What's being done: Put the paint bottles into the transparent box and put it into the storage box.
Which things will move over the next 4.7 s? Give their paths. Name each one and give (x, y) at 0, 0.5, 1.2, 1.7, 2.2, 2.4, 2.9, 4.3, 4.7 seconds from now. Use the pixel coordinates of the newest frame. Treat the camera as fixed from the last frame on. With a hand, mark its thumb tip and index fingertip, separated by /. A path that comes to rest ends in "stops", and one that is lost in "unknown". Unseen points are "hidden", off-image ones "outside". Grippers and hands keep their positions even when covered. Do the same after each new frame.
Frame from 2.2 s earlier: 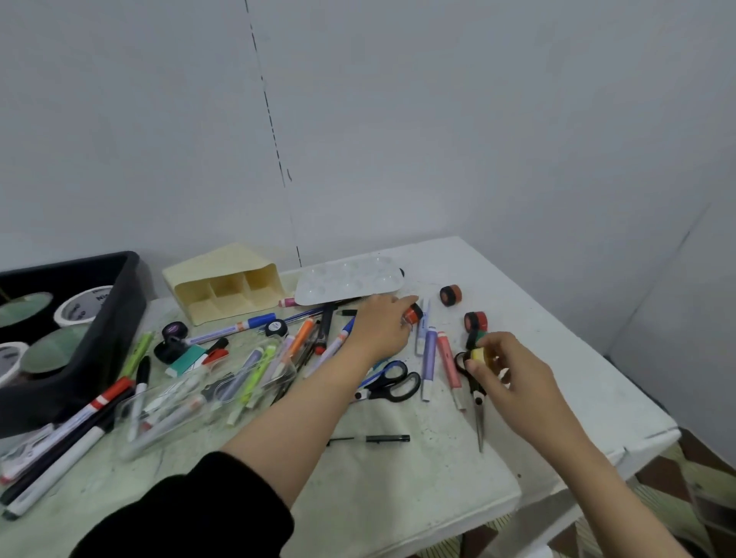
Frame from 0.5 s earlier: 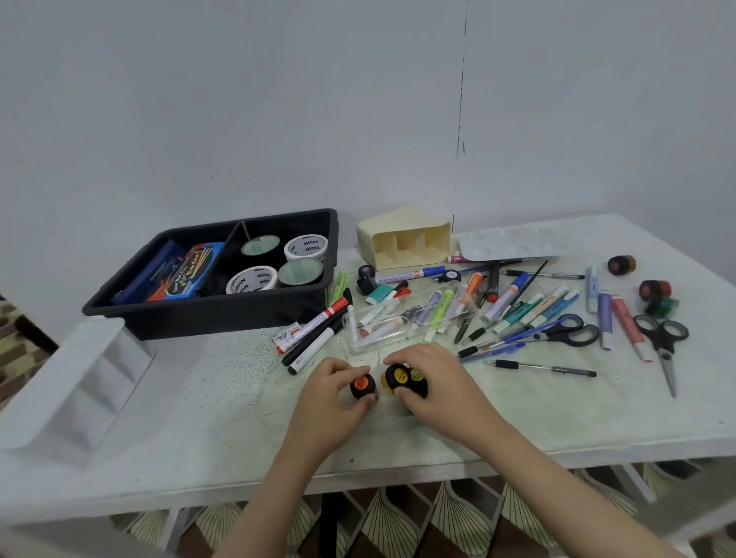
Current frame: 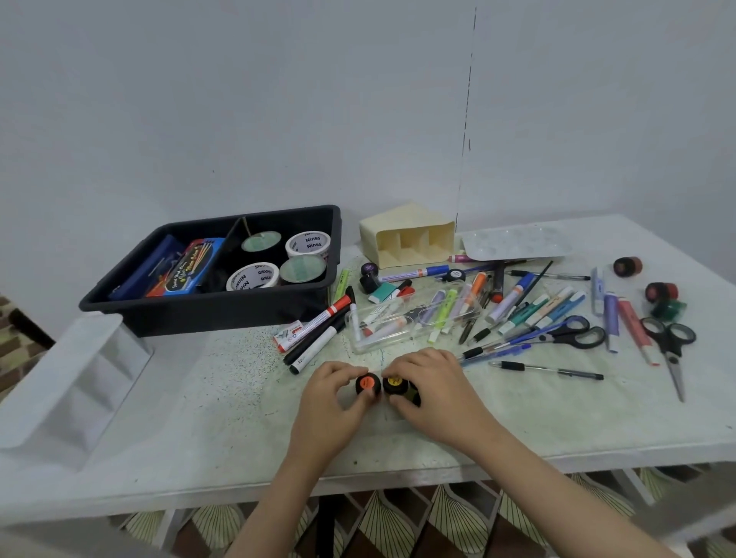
black paint bottle: (369, 282) (369, 282) (371, 268) (366, 301) (353, 372) (359, 388) (369, 398) (366, 402) (369, 409)
white paint bottle: (454, 276) (454, 276) (456, 266) (434, 333) (401, 404) stops
left hand: (374, 384)/(372, 369) (373, 316)/(375, 301) (375, 281)/(375, 272) (371, 308)/(374, 285) (362, 385)/(360, 351) (367, 401)/(363, 366) (378, 412)/(379, 376) (375, 415)/(365, 393) (368, 416)/(368, 418)
right hand: (388, 389)/(378, 369) (426, 313)/(419, 302) (450, 261)/(454, 250) (430, 341)/(418, 321) (405, 413)/(382, 391) (406, 418)/(384, 401) (412, 421)/(390, 402) stops

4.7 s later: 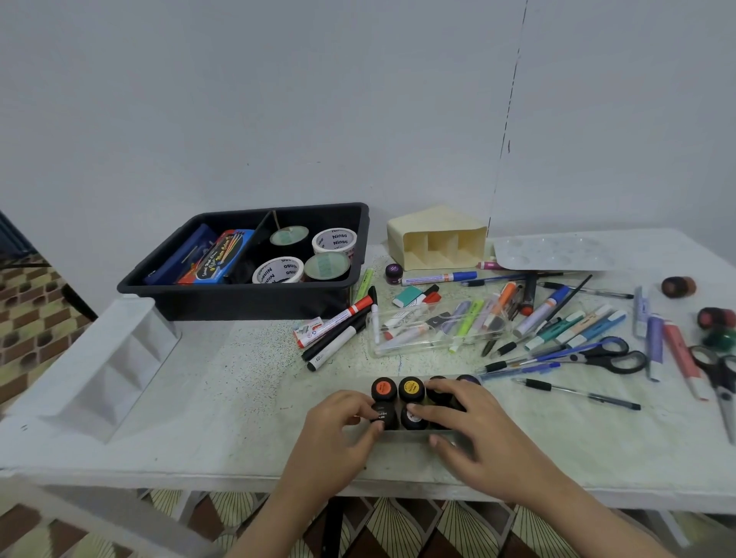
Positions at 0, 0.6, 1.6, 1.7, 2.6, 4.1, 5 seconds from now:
purple paint bottle: (394, 273) (394, 273) (404, 263) (415, 261) (404, 312) (323, 419) (321, 421)
teal green paint bottle: (720, 339) (720, 339) hidden hidden (578, 346) (356, 413) (347, 421)
left hand: (381, 422)/(380, 426) (388, 409)/(383, 416) (408, 267)/(409, 253) (421, 262)/(418, 243) (411, 321)/(422, 297) (322, 424)/(338, 403) (327, 431)/(341, 404)
right hand: (430, 435)/(406, 409) (446, 425)/(428, 399) (682, 319)/(673, 311) (703, 321)/(709, 308) (562, 349)/(567, 332) (356, 419)/(336, 389) (346, 444)/(344, 396)

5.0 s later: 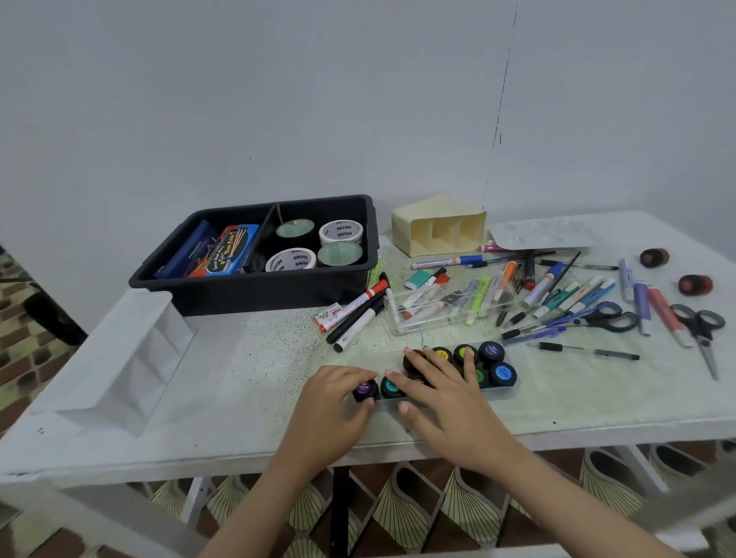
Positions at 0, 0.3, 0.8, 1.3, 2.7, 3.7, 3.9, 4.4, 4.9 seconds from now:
red paint bottle: (695, 284) (695, 284) (695, 284) (695, 284) (695, 284) (690, 283) (701, 278) (722, 286) (647, 297)
brown paint bottle: (653, 258) (653, 258) (653, 258) (653, 258) (653, 258) (653, 258) (653, 258) (654, 253) (561, 259)
left hand: (375, 396)/(380, 373) (376, 396)/(384, 372) (399, 390)/(397, 372) (402, 397)/(396, 375) (415, 391)/(413, 358) (612, 298)/(616, 286) (642, 273)/(640, 261) (653, 254)/(655, 237) (566, 268)/(581, 244)
right hand: (401, 401)/(384, 366) (398, 400)/(382, 364) (428, 389)/(413, 357) (417, 385)/(414, 360) (440, 392)/(439, 368) (705, 293)/(683, 266) (696, 279)/(692, 265) (705, 285)/(708, 272) (626, 306)/(637, 291)

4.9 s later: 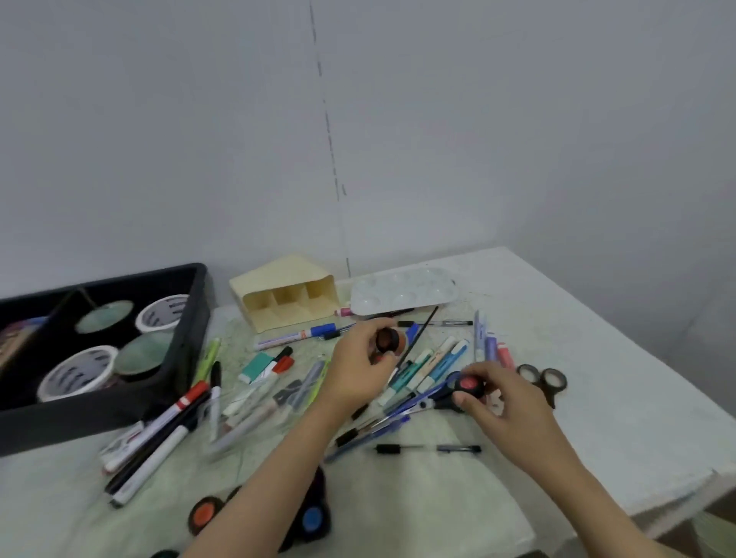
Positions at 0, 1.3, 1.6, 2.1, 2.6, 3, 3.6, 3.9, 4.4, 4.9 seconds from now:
red paint bottle: (470, 385) outside outside outside (136, 548) (126, 554) (152, 539) stops
brown paint bottle: (389, 341) (105, 556) outside (110, 551) (115, 547) (105, 555) outside stops
left hand: (393, 352)/(403, 324) outside/(119, 530) outside/(119, 536) (131, 546)/(140, 505) (122, 542)/(156, 507) (119, 545)/(127, 519) (114, 555)/(135, 505) (116, 546)/(131, 506) (121, 539)/(149, 516) outside/(139, 523)
right hand: (452, 398)/(457, 382) (149, 556)/(137, 521) outside/(130, 519) (127, 557)/(123, 515) (138, 552)/(146, 508) outside/(140, 515) outside/(209, 474) (229, 533)/(261, 476) (252, 494)/(255, 466) (256, 489)/(275, 487)

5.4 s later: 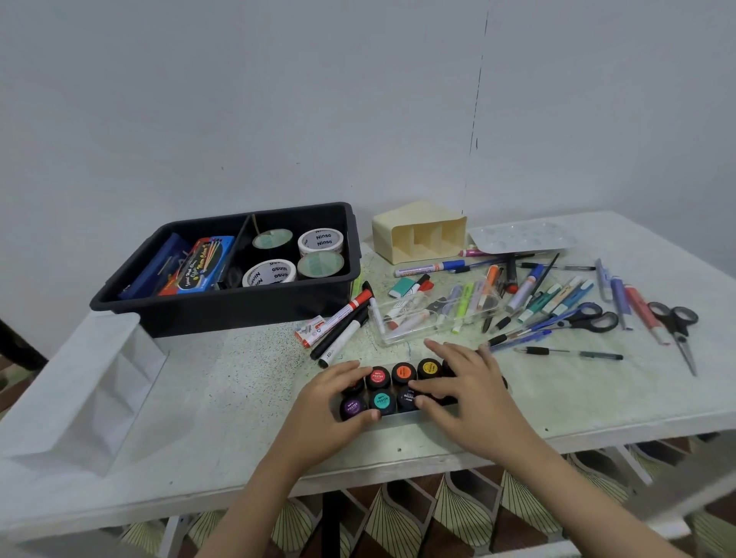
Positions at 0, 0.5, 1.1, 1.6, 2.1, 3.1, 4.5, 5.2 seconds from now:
purple paint bottle: (352, 407) (352, 407) (352, 407) (352, 407) (352, 407) (352, 407) (352, 407) (354, 428)
teal green paint bottle: (382, 402) (382, 402) (382, 402) (382, 402) (382, 402) (382, 402) (382, 402) (384, 418)
red paint bottle: (377, 377) (377, 377) (377, 377) (377, 377) (377, 377) (377, 377) (377, 377) (375, 393)
brown paint bottle: (353, 384) (353, 384) (353, 384) (353, 384) (353, 384) (353, 384) (353, 384) (348, 401)
transparent plastic lid: (436, 314) (436, 314) (434, 315) (413, 353) (415, 381) (421, 381) (418, 382) (417, 395)
left hand: (382, 415)/(377, 366) (373, 388)/(372, 354) (373, 429)/(351, 356) (365, 428)/(327, 348) (364, 439)/(341, 361) (359, 410)/(344, 366) (348, 397)/(331, 362) (362, 421)/(340, 370)
right hand: (420, 395)/(401, 377) (432, 350)/(419, 333) (448, 326)/(445, 285) (441, 377)/(428, 323) (436, 404)/(420, 343) (482, 378)/(516, 341) (486, 379)/(518, 338) (489, 381)/(510, 339)

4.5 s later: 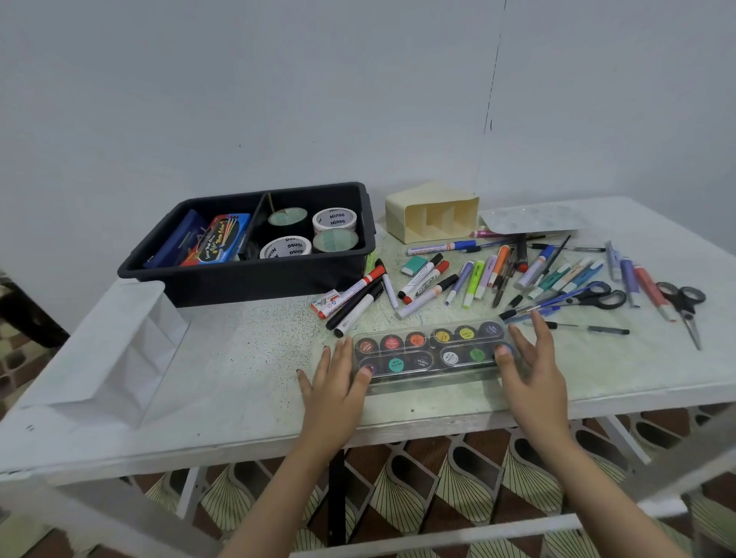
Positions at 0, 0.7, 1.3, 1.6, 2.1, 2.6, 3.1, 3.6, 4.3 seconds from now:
orange paint bottle: (415, 341) (414, 351) (415, 358) (422, 364) (433, 359) (345, 342) (196, 230) (188, 223) (201, 231)
ochre yellow paint bottle: (442, 336) (440, 345) (440, 348) (443, 350) (449, 337) (349, 314) (194, 208) (187, 209) hidden
black paint bottle: (422, 361) (423, 374) (429, 381) (443, 383) (466, 373) (378, 343) (221, 226) (206, 224) (215, 228)
white paint bottle: (450, 358) (451, 367) (456, 369) (466, 366) (482, 348) (379, 312) (217, 205) (202, 210) (213, 216)
purple paint bottle: (368, 368) (371, 386) (380, 400) (400, 417) (388, 414) (376, 411) (226, 272) (207, 255) (216, 258)
teal green paint bottle: (396, 365) (398, 381) (405, 392) (422, 398) (452, 401) (378, 373) (223, 245) (205, 237) (215, 241)
red paint bottle: (391, 343) (389, 358) hidden hidden hidden (342, 373) (196, 250) (187, 237) (198, 245)
brown paint bottle: (367, 346) (365, 364) hidden hidden hidden (338, 411) (195, 276) (185, 254) (196, 261)
transparent plastic box: (431, 357) (429, 367) (435, 371) (443, 372) (455, 358) (362, 343) (210, 236) (196, 231) (208, 237)
transparent plastic lid: (431, 349) (430, 361) (437, 365) (447, 368) (465, 356) (364, 336) (203, 224) (189, 220) (201, 226)
left hand: (364, 361)/(347, 329) (378, 382)/(356, 336) (407, 418)/(428, 355) (433, 425)/(436, 359) (474, 425)/(453, 360) (343, 368)/(347, 327) (185, 243)/(192, 211) (173, 229)/(188, 208) (189, 237)/(205, 216)
right hand: (497, 345)/(529, 308) (499, 349)/(521, 310) (496, 345)/(512, 307) (495, 359)/(518, 323) (477, 355)/(486, 312) (384, 316)/(379, 276) (300, 223)/(306, 198) (258, 243)/(273, 257) (251, 251)/(261, 259)

